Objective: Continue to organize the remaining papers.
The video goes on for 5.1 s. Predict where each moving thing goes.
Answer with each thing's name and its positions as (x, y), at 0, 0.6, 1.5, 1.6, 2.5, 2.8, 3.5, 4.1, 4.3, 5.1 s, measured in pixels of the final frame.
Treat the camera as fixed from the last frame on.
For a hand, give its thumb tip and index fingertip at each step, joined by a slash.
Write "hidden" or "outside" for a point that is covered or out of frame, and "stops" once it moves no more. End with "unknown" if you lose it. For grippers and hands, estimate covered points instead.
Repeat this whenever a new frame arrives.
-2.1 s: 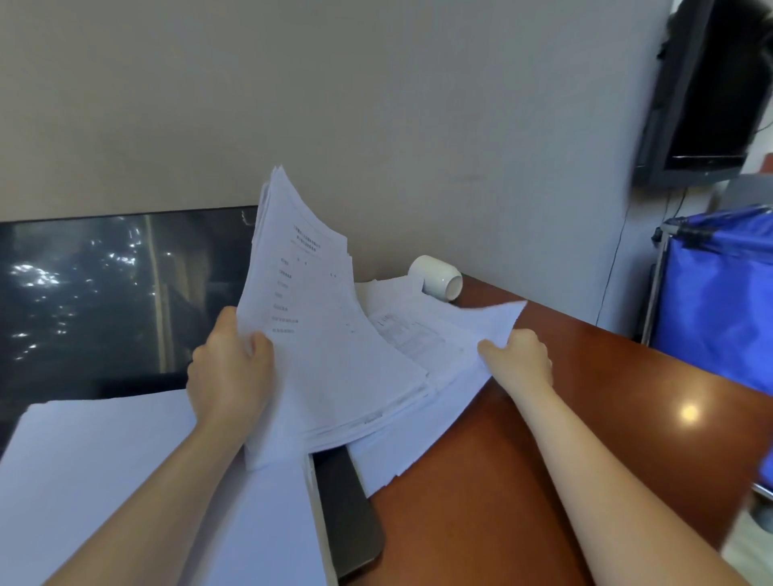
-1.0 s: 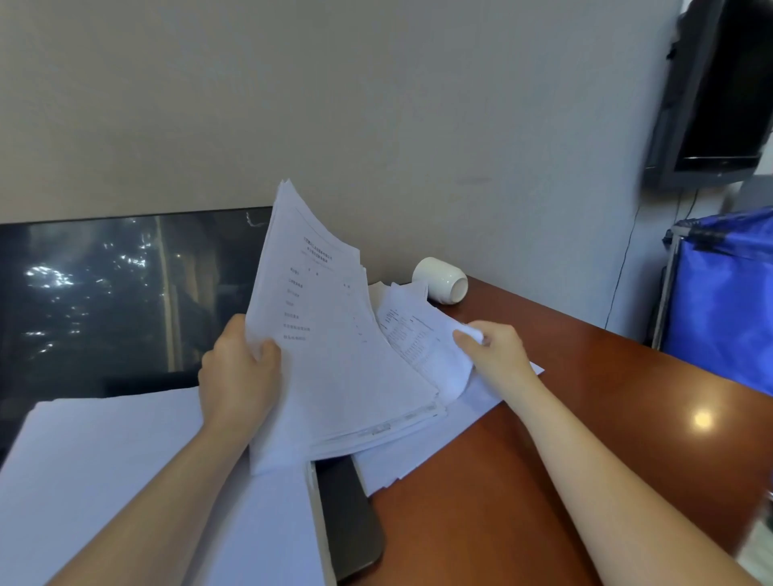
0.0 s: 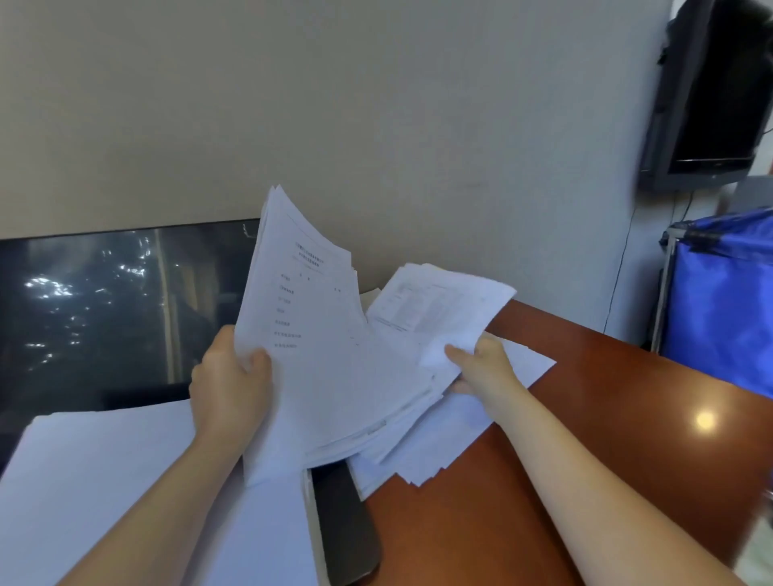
thick stack of white papers: (320, 356) (340, 381) (358, 400) (357, 388) (346, 382) (341, 367) (327, 366) (378, 422) (371, 427) (367, 386)
sheets with printed table: (429, 320) (483, 288) hidden hidden hidden hidden hidden hidden hidden hidden
fanned blank white sheets: (444, 429) (444, 429) (466, 371) (469, 365) (456, 335) (453, 312) (527, 288) (387, 429) (377, 433) hidden
few blank white sheets: hidden hidden hidden hidden hidden hidden (503, 353) (503, 353) (503, 353) (466, 316)
left hand: (252, 348)/(251, 345) (279, 358)/(286, 356) (297, 362)/(306, 360) (293, 359)/(302, 354) (283, 355)/(291, 353) (271, 346)/(279, 343) (266, 349)/(272, 345) (309, 348)/(310, 380) (311, 375)/(315, 378) (299, 352)/(308, 351)
right hand: (446, 348)/(441, 339) (513, 323)/(514, 315) (481, 364)/(510, 346) (498, 363)/(537, 346) (453, 369)/(446, 351) (464, 338)/(468, 347) (565, 320)/(569, 312) (443, 343)/(442, 341) (423, 358)/(439, 356) (454, 352)/(448, 346)

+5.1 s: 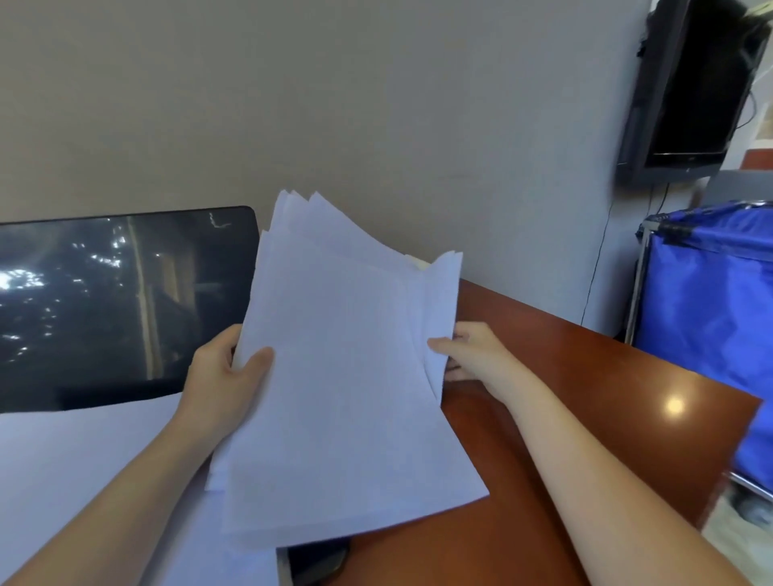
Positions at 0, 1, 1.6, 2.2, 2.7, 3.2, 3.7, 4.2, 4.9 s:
thick stack of white papers: (338, 381) (289, 479) (295, 498) (256, 441) (246, 443) (247, 446) (253, 533) (262, 466) (239, 451)
few blank white sheets: (440, 308) (513, 245) (306, 527) hidden hidden hidden hidden hidden hidden
blank white sheet: hidden (364, 352) (364, 352) (357, 322) (373, 267) (457, 247) (281, 404) (248, 491) hidden
left hand: (267, 347)/(276, 346) (203, 432)/(213, 417) (205, 396)/(222, 429) (151, 412)/(144, 406) (147, 414)/(141, 405) (146, 417)/(148, 419) (144, 419)/(148, 429) (155, 419)/(162, 416) (129, 413)/(134, 417)
right hand: (429, 344)/(423, 338) (541, 279)/(539, 269) (370, 428)/(365, 394) (369, 336)/(374, 336) (398, 314)/(387, 325) (463, 306)/(465, 292) (388, 395)/(366, 374) (337, 441)/(332, 446) (345, 319)/(348, 336)

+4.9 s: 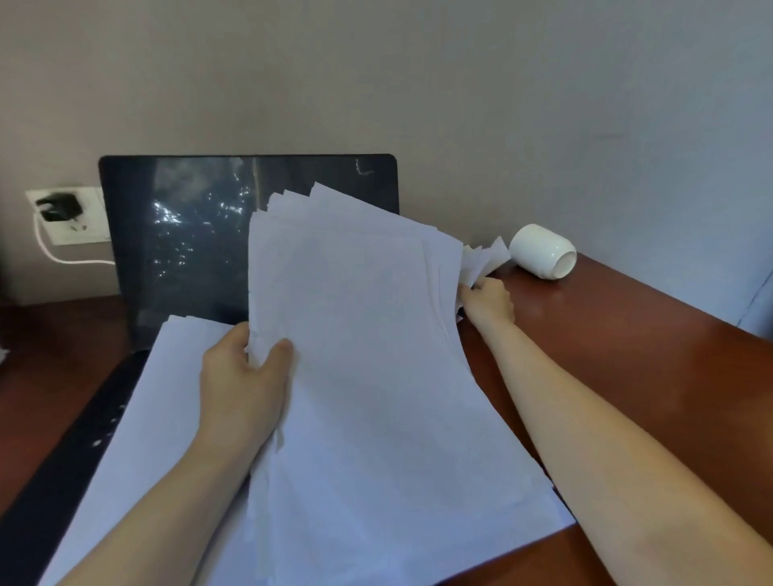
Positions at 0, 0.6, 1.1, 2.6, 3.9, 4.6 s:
thick stack of white papers: (368, 393) (361, 389) (365, 389) (385, 400) (392, 392) (385, 394)
printed contract page: (479, 262) (482, 240) (488, 255) (393, 393) (392, 399) (385, 394)
pair of blank white sheets: hidden (495, 164) (553, 226) (586, 300) (527, 263) (530, 214)
left hand: (283, 338)/(289, 343) (276, 342)/(283, 341) (278, 343)/(285, 342) (277, 327)/(300, 346) (307, 339)/(310, 324) (303, 340)/(307, 325)
right hand: (461, 286)/(463, 304) (514, 263)/(501, 284) (491, 301)/(489, 326) (464, 368)/(449, 380) (522, 303)/(525, 296) (474, 293)/(470, 297)

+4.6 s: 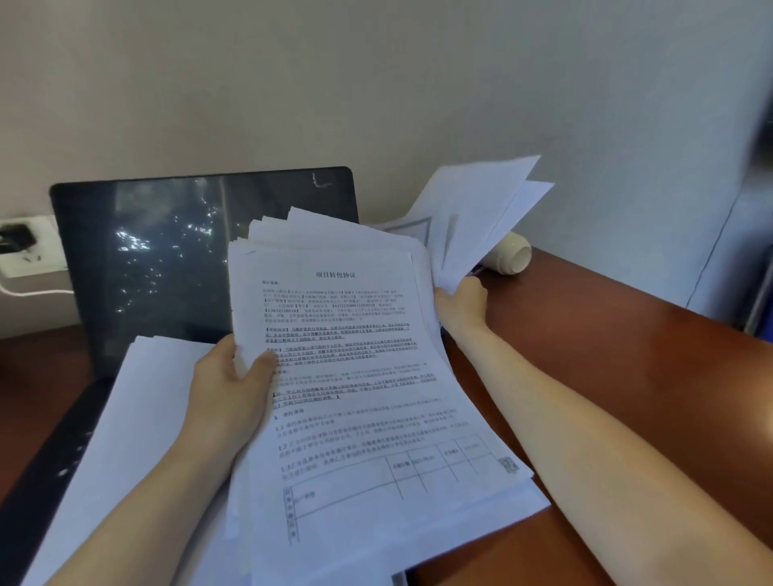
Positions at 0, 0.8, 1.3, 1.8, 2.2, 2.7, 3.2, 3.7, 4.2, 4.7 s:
thick stack of white papers: (356, 393) (352, 386) (369, 436) (365, 424) (357, 403) (358, 412) (362, 425) (376, 427) (371, 425) (385, 423)
printed contract page: (356, 393) (352, 386) (369, 449) hidden hidden hidden hidden hidden hidden hidden
printed contract page: hidden (542, 226) (401, 299) (363, 390) (356, 389) (358, 398) hidden hidden hidden hidden
pair of blank white sheets: (483, 211) (731, 206) (527, 226) (445, 236) (539, 243) (469, 246) (352, 378) (360, 380) (362, 384) (401, 414)
left hand: (271, 348)/(275, 332) (270, 348)/(273, 334) (285, 353)/(291, 354) (288, 356)/(294, 349) (271, 354)/(273, 343) (272, 354)/(277, 347) (287, 355)/(284, 347) (291, 360)/(284, 342) (296, 364)/(287, 344) (292, 332)/(300, 351)
right hand: (440, 290)/(437, 295) (584, 271)/(591, 263) (490, 303)/(483, 289) (453, 326)/(439, 321) (545, 290)/(545, 281) (517, 290)/(504, 288) (431, 384)/(435, 354) (418, 342)/(428, 340) (421, 349)/(429, 360) (452, 375)/(458, 363)

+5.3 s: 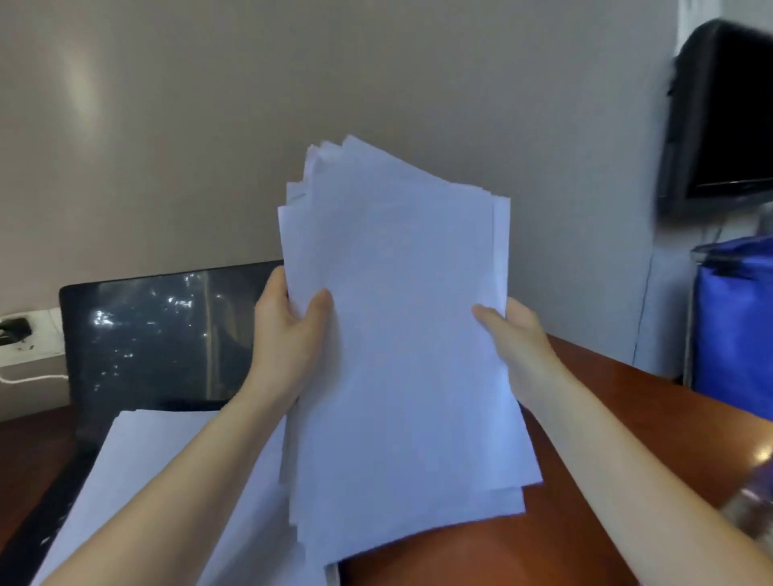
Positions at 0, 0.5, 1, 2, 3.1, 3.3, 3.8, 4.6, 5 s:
thick stack of white papers: (399, 344) (481, 340) (468, 338) (454, 315) (311, 348) (309, 349) (309, 351) (308, 352) (333, 368)
bordered certificate sheets: hidden hidden hidden hidden (395, 333) (386, 321) (390, 311) (479, 285) (505, 296)
left hand: (322, 290)/(324, 268) (404, 223)/(384, 208) (399, 210)/(391, 204) (408, 328)/(405, 322) (263, 340)/(256, 365) (265, 342)/(256, 366) (260, 344)/(253, 371) (257, 348)/(246, 376) (287, 356)/(287, 375)
right hand: (474, 308)/(465, 293) (563, 238)/(561, 215) (533, 253)/(537, 225) (483, 366)/(482, 353) (398, 345)/(416, 336) (369, 352)/(373, 361) (381, 356)/(381, 357) (466, 322)/(462, 326) (509, 336)/(512, 324)

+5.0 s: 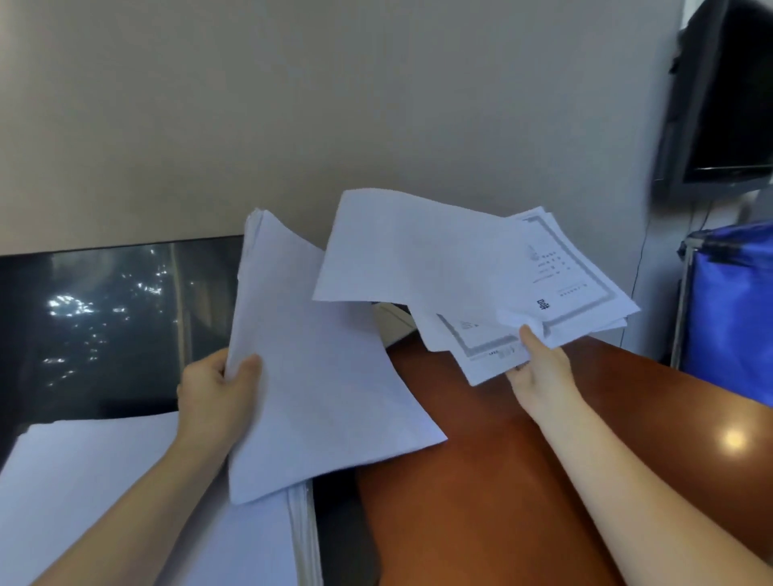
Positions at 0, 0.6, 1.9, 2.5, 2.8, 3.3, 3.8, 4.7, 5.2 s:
thick stack of white papers: (314, 369) (350, 469) (347, 450) (346, 449) (347, 447) (313, 506) (356, 442) (350, 441) (343, 449)
bordered certificate sheets: (513, 284) (441, 388) (432, 331) (461, 338) (517, 286) (391, 376) (369, 423) (356, 436) (348, 443)
sheet with faint lines: hidden hidden hidden hidden hidden hidden (395, 324) (385, 321) (398, 271)
left hand: (257, 355)/(257, 379) (297, 380)/(305, 411) (292, 372)/(304, 384) (274, 369)/(264, 397) (269, 368)/(260, 394) (261, 370)/(257, 393) (278, 353)/(280, 400) (289, 395)/(297, 403) (287, 395)/(298, 398)
right hand: (516, 329)/(520, 315) (461, 376)/(451, 373) (442, 372)/(436, 360) (492, 348)/(485, 344) (545, 334)/(537, 327) (458, 370)/(442, 362) (422, 388)/(453, 396) (409, 324)/(405, 325) (446, 299)/(434, 289)

